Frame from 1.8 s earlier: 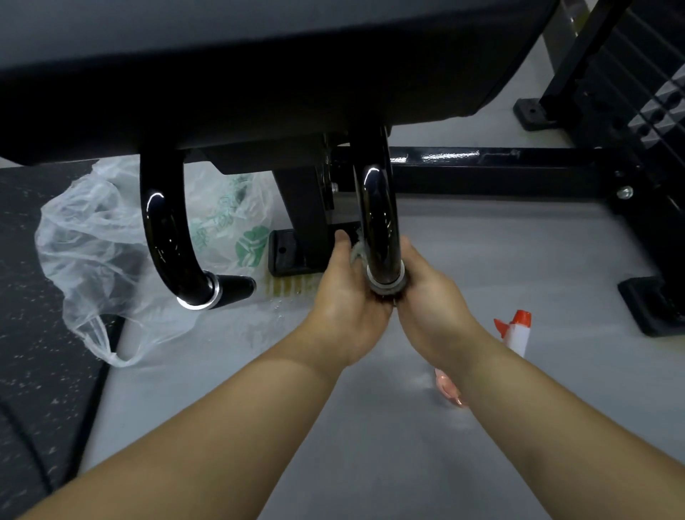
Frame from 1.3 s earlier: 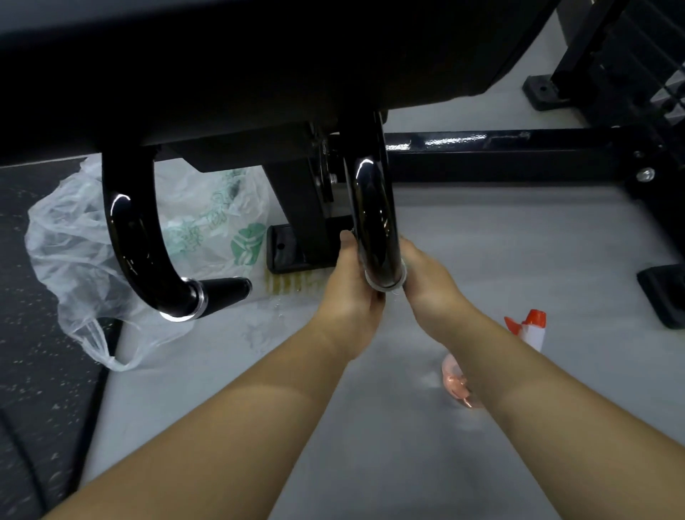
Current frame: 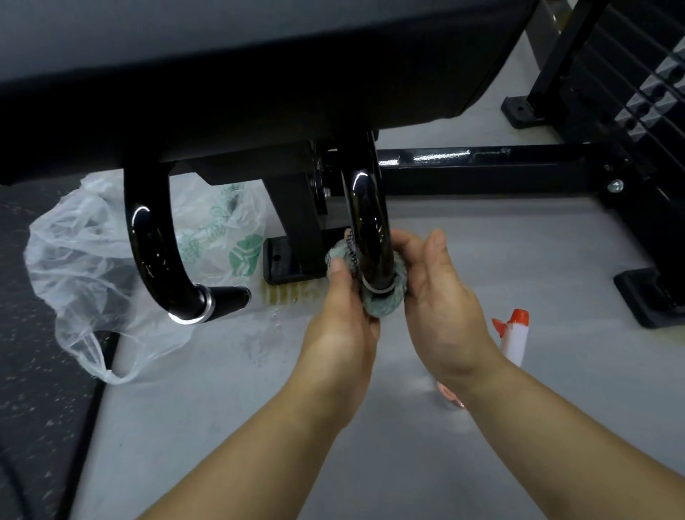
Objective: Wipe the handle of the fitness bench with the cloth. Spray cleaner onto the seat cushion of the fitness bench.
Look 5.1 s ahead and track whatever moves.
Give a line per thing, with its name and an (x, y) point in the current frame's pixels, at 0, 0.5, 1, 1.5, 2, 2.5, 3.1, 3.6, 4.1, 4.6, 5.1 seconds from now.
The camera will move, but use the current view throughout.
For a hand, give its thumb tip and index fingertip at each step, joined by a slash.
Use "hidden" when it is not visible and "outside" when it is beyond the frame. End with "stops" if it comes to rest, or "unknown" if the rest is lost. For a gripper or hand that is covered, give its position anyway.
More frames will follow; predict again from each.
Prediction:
green knitted cloth: (369, 292) (371, 292) (349, 257) (348, 268) (348, 259) (366, 285) (369, 399) (366, 384) (290, 354) outside hidden
pink spray bottle: (512, 348) (512, 348) (512, 348) (512, 348) (512, 348) (512, 348) (512, 348) (474, 388) (461, 386) hidden hidden
left hand: (342, 256)/(391, 242) (308, 226)/(385, 249) (228, 205)/(307, 220) (312, 240)/(352, 230) (315, 237)/(359, 235) (403, 312)/(380, 252) (384, 364)/(378, 364) (384, 348)/(375, 347) (307, 301)/(307, 306) (19, 243)/(74, 283) unknown
right hand: (428, 234)/(358, 234) (351, 320)/(360, 214) (312, 241)/(336, 220) (318, 250)/(340, 216) (321, 233)/(348, 201) (381, 292)/(387, 262) (463, 438)/(462, 417) (448, 369)/(489, 307) (450, 345)/(464, 308) (394, 270)/(374, 258) unknown

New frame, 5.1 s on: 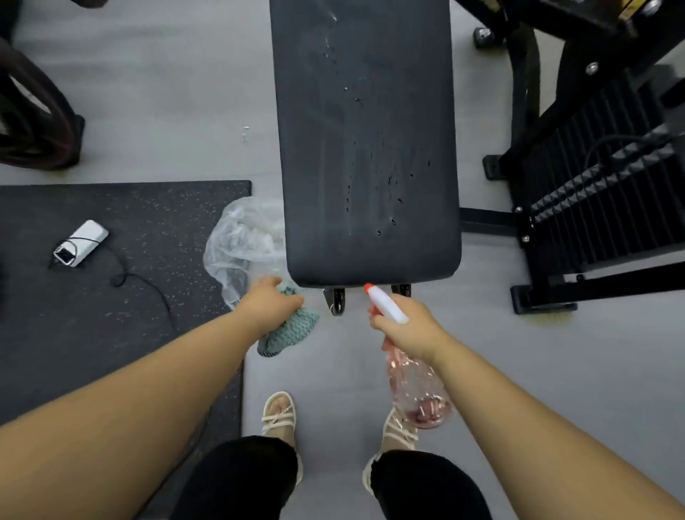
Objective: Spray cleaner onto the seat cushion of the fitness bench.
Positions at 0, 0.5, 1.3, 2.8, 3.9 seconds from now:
green knitted cloth: (289, 327) (239, 316) (271, 234) (304, 45) (311, 8)
pink spray bottle: (412, 370) (440, 384) (444, 181) outside outside
left hand: (296, 296)/(281, 286) (244, 266)/(242, 274) (272, 190)/(271, 206) (304, 7)/(301, 27) outside
right hand: (374, 318)/(373, 319) (415, 279)/(415, 282) (379, 161)/(384, 171) outside outside

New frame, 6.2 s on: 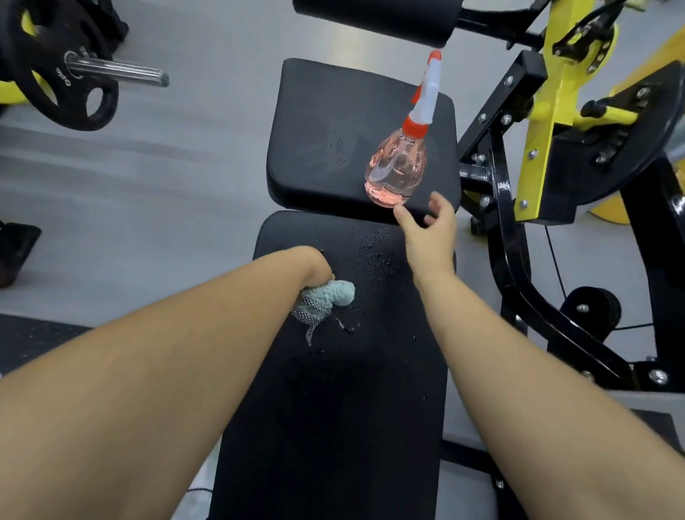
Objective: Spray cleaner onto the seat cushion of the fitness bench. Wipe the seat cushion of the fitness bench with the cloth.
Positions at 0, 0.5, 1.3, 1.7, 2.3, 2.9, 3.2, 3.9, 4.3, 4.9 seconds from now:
green knitted cloth: (321, 301) (303, 325) (299, 378) (365, 302) (359, 251) (390, 240) (288, 236) (409, 244) (414, 325) (428, 336)
left hand: (333, 275)/(316, 280) (295, 297)/(303, 288) (300, 342)/(303, 331) (253, 301)/(242, 291) (260, 290)/(261, 291) (262, 292)/(260, 292) (263, 292)/(257, 294) (322, 341)/(318, 251) stops
right hand: (392, 216)/(418, 203) (312, 306)/(307, 305) (293, 340)/(307, 324) (358, 296)/(360, 277) (355, 265)/(361, 245) (385, 251)/(404, 231) (304, 256)/(308, 233) (406, 261)/(415, 237) (409, 336)/(415, 310) (418, 346)/(429, 322)

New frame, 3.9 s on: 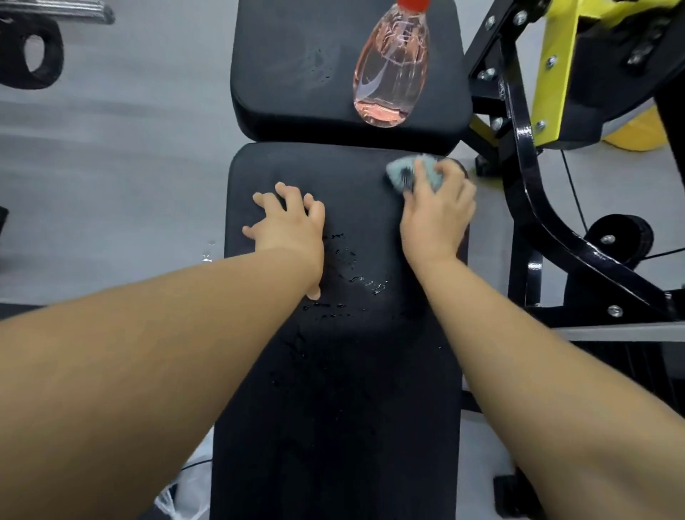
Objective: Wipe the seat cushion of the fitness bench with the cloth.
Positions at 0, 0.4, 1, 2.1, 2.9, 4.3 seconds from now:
green knitted cloth: (413, 173) (424, 267) (441, 279) (397, 192) (301, 275) (291, 307)
left hand: (319, 295)/(304, 190) (317, 295)/(303, 191) (318, 295)/(303, 192) (316, 291)/(301, 188) (258, 277)/(246, 224) (257, 338)/(248, 320)
right hand: (410, 194)/(420, 164) (418, 281)/(425, 251) (430, 291)/(441, 264) (403, 204)/(401, 177) (299, 304)/(295, 275) (308, 305)/(293, 284)

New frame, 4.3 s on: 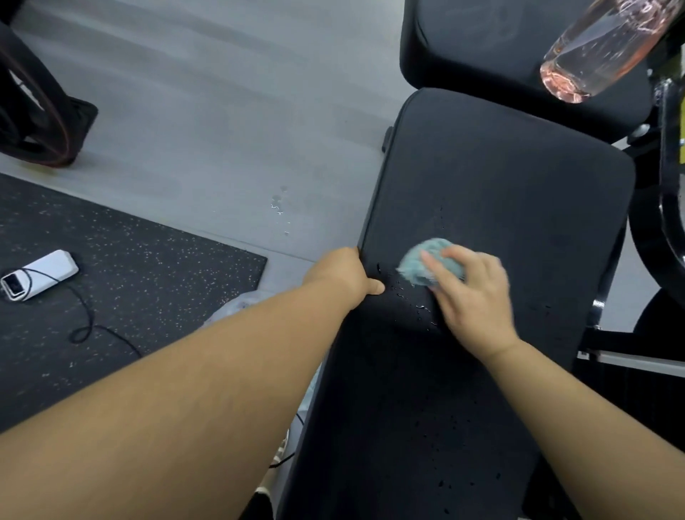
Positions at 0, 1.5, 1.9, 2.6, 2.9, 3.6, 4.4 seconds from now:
green knitted cloth: (428, 263) (487, 285) (584, 231) (448, 278) (445, 344) (371, 373) (391, 299)
left hand: (383, 285)/(367, 267) (394, 288)/(400, 225) (391, 295)/(399, 229) (404, 300)/(402, 223) (368, 313)/(354, 261) (333, 364)/(340, 318) (335, 360)/(335, 315)
right hand: (445, 265)/(438, 240) (480, 302)/(496, 273) (566, 245)/(592, 228) (440, 313)/(448, 281) (463, 351)/(451, 329) (397, 362)/(375, 335) (409, 313)/(398, 284)

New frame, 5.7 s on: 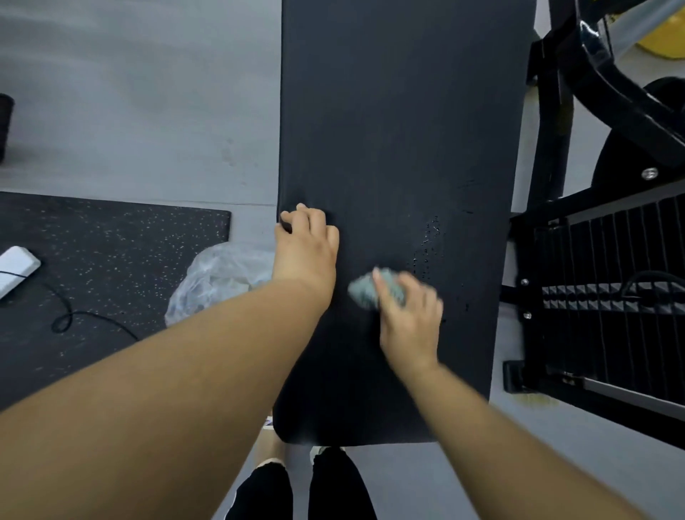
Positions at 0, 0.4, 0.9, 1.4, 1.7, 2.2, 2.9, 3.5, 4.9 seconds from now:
green knitted cloth: (375, 289) (407, 227) (437, 174) (454, 309) (480, 159) (473, 243) (467, 264) (435, 309) (283, 276)
left hand: (316, 280)/(313, 219) (315, 281)/(312, 220) (317, 294)/(310, 224) (398, 282)/(417, 184) (397, 282)/(420, 185) (390, 270)/(417, 184) (393, 260)/(418, 184) (387, 276)/(370, 200) (276, 383)/(287, 349)
right hand: (392, 304)/(377, 268) (417, 251)/(416, 213) (442, 198)/(450, 160) (464, 323)/(463, 291) (482, 185)/(493, 147) (477, 259)/(486, 223) (468, 265)/(470, 236) (445, 319)/(439, 288) (307, 267)/(281, 251)

